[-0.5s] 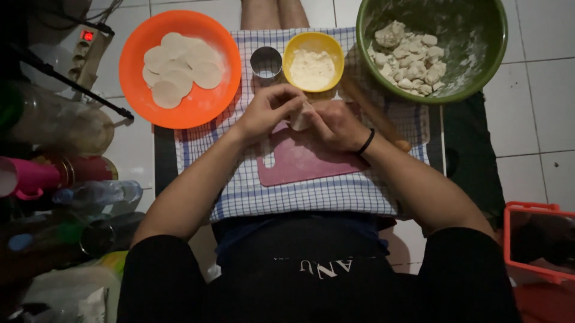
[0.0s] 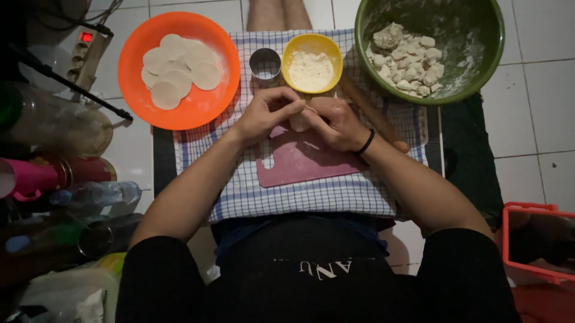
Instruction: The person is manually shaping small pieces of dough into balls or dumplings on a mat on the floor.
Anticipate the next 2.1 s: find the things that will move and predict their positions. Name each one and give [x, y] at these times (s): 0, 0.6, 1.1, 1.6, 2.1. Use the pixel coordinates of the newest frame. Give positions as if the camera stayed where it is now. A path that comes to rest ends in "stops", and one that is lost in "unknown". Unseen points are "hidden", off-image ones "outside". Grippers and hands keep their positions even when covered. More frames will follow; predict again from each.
round flat dough wrapper: [300, 118] [299, 123] [298, 117] [302, 107] [302, 105]

